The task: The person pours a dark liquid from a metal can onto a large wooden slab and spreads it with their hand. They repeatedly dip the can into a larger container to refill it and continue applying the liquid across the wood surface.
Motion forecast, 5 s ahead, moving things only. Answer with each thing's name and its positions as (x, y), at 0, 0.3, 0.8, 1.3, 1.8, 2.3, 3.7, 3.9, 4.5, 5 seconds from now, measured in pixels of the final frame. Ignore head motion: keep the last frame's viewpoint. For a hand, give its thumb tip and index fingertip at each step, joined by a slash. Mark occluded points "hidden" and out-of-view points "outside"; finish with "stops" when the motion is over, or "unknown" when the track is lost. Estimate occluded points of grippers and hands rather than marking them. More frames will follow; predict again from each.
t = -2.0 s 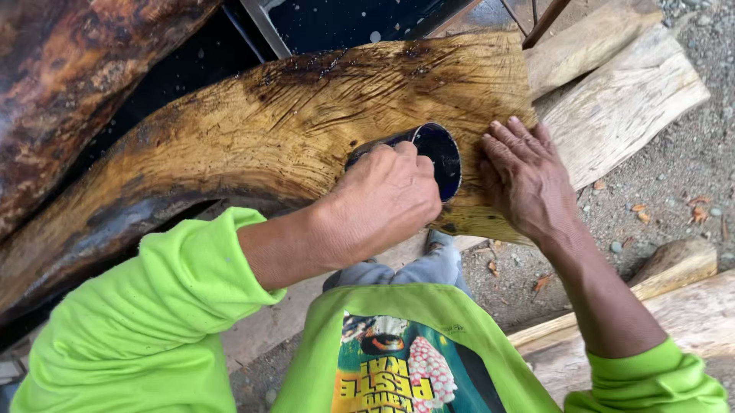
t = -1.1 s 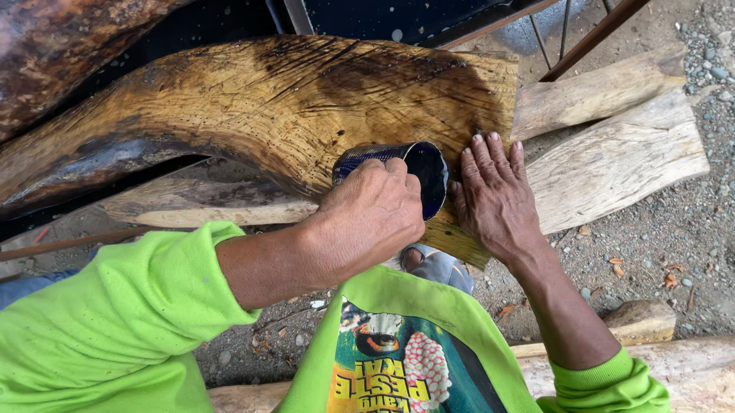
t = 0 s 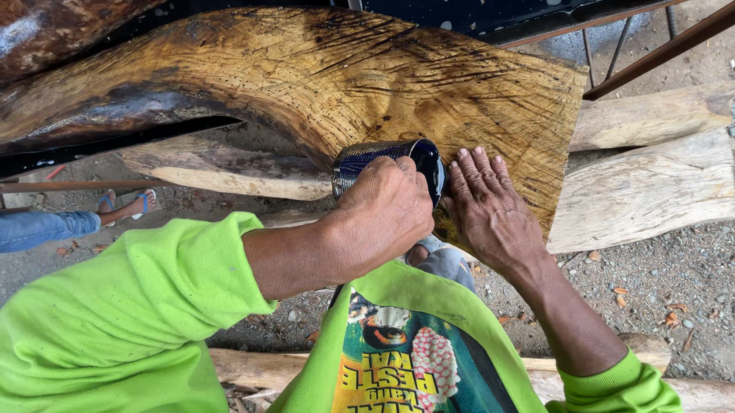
ribbed metal tin can: (388, 171) (395, 169) (412, 172) (376, 160) (398, 161) (377, 166) (369, 162) (387, 169) (379, 165) (357, 163)
left hand: (397, 232)/(390, 214) (403, 225)/(399, 208) (420, 239)/(414, 214) (387, 199)/(382, 189) (414, 206)/(413, 190) (391, 205)/(386, 195) (392, 203)/(387, 193) (407, 213)/(405, 200) (404, 210)/(400, 199) (384, 200)/(377, 190)
right hand: (445, 202)/(455, 161) (456, 196)/(467, 157) (476, 186)/(491, 147) (475, 181)/(488, 141) (450, 130)/(455, 94) (458, 148)/(460, 111) (460, 146)/(455, 111) (458, 143)/(452, 109) (447, 142)/(442, 108) (445, 145)/(439, 112)

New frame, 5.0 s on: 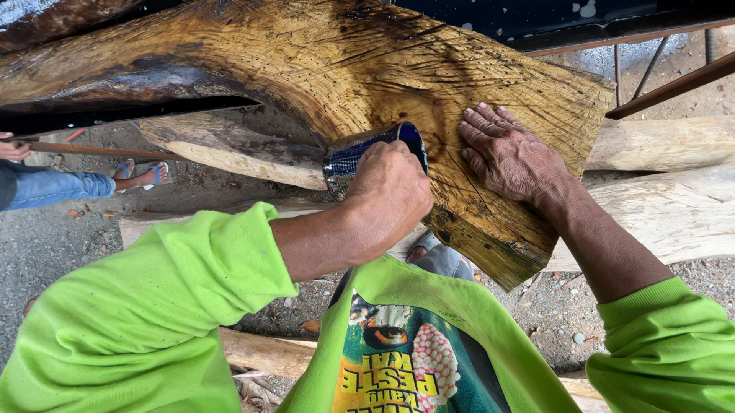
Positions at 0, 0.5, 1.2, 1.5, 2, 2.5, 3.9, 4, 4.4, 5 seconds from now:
ribbed metal tin can: (376, 162) (402, 171) (401, 179) (403, 179) (360, 162) (314, 133) (194, 67) (186, 62) (143, 54) (224, 59)
left hand: (397, 202)/(391, 191) (420, 217)/(417, 206) (421, 227)/(420, 217) (424, 229)/(423, 215) (388, 203)/(381, 192) (338, 165)/(335, 157) (225, 74)/(216, 73) (215, 75)/(208, 73) (167, 73)/(165, 56) (235, 71)/(230, 71)
right hand: (465, 154)/(463, 120) (464, 152)/(465, 116) (456, 152)/(456, 120) (457, 149)/(454, 119) (464, 153)/(459, 123) (464, 149)/(465, 118) (460, 144)/(460, 120) (460, 145)/(459, 120) (458, 143)/(458, 119) (452, 140)/(453, 116)

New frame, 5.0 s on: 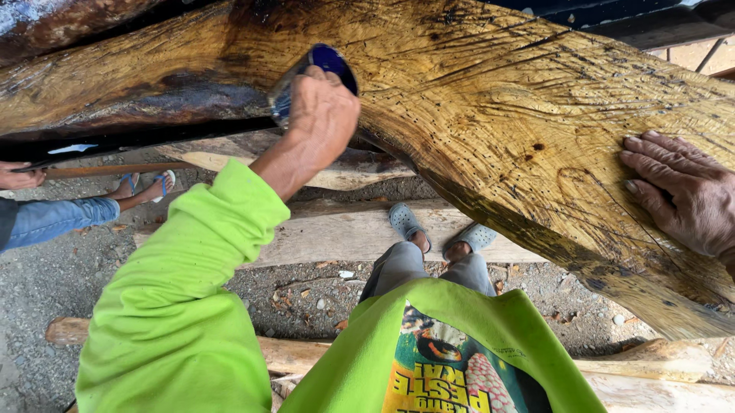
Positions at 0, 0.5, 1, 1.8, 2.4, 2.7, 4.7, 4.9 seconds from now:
ribbed metal tin can: (312, 86) (323, 177) (276, 229) (275, 209) (262, 109) (277, 22) outside outside
left hand: (325, 100)/(319, 99) (331, 201)/(322, 206) (281, 244)/(273, 238) (285, 230)/(280, 230) (272, 143)/(266, 127) (281, 62)/(280, 57) outside outside
right hand: (629, 182)/(628, 153) (640, 188)/(635, 156) (734, 213)/outside outside outside (716, 310)/(713, 319) unknown

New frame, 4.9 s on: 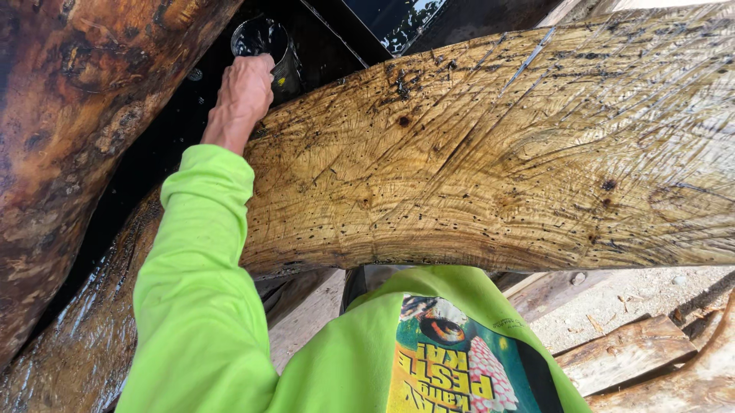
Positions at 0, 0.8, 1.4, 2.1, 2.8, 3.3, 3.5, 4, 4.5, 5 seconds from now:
ribbed metal tin can: (268, 57) (263, 93) (408, 330) (584, 310) (564, 300) (494, 297) (474, 296) (436, 297) (386, 295) (336, 304)
left hand: (267, 73)/(270, 72) (257, 143)/(268, 136) (422, 373)/(415, 360) (577, 362)/(573, 354) (562, 353)/(556, 345) (503, 348)/(501, 336) (496, 358)/(483, 336) (443, 330)/(439, 324) (390, 319)/(387, 304) (335, 317)/(334, 305)
right hand: (729, 274)/outside outside outside (577, 251)/(594, 202) (569, 261)/(595, 204) (571, 257)/(597, 204) (571, 257)/(596, 204) (572, 256)/(596, 202) stops

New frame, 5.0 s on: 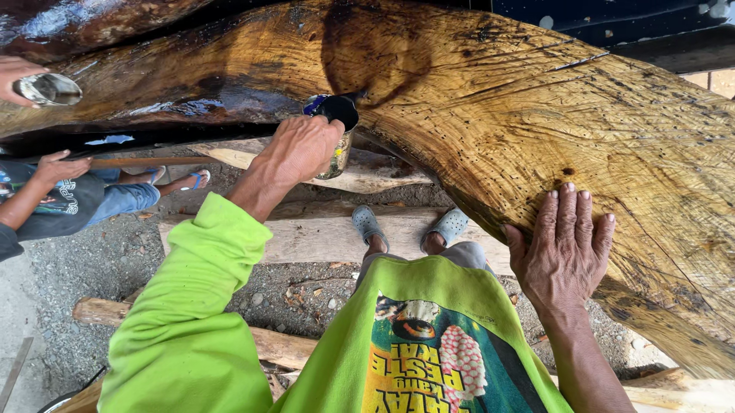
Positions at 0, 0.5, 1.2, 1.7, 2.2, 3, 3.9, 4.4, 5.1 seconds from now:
ribbed metal tin can: (328, 133) (283, 129) (267, 119) (385, 141) (387, 130) (410, 149) (282, 85) (393, 131) (320, 107)
left hand: (321, 139)/(327, 134) (275, 134)/(283, 129) (269, 124)/(273, 126) (382, 162)/(381, 159) (387, 152)/(385, 151) (420, 175)/(410, 172) (304, 98)/(298, 107) (395, 150)/(390, 155) (348, 117)/(337, 128)
right hand: (509, 228)/(552, 195) (509, 226)/(554, 199) (511, 225)/(554, 203) (493, 183)/(522, 150) (436, 140)/(449, 104) stops

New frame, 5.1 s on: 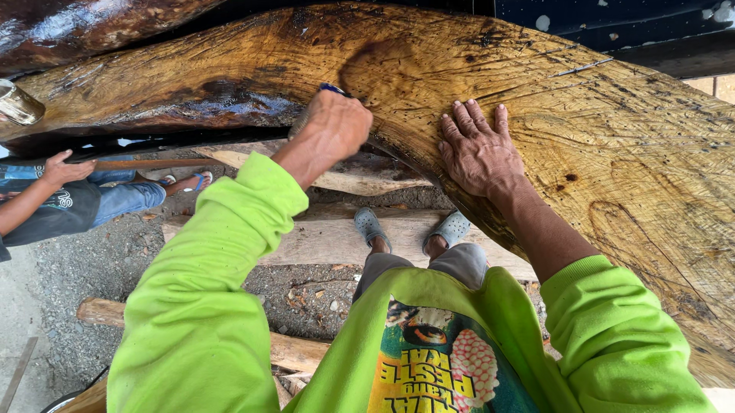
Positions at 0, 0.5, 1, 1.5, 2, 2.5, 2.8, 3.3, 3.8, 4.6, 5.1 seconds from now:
ribbed metal tin can: (322, 112) (346, 121) (383, 137) (312, 118) (384, 149) (325, 118) (279, 99) (317, 101) (313, 105) (254, 258) (257, 260)
left hand: (350, 123)/(338, 134) (362, 135)/(351, 146) (404, 160)/(396, 161) (341, 127)/(334, 135) (415, 170)/(406, 171) (355, 125)/(347, 137) (309, 99)/(303, 109) (353, 112)/(344, 114) (311, 125)/(315, 129) (258, 261)/(256, 257) (259, 264)/(257, 260)
right hand: (443, 145)/(448, 114) (443, 144)/(447, 114) (443, 145)/(447, 115) (442, 144)/(446, 116) (441, 144)/(445, 114) (446, 142)/(449, 113) (450, 144)/(453, 114) (457, 146)/(463, 117) (457, 146)/(464, 118) (449, 87)/(420, 67) (450, 85)/(432, 72)

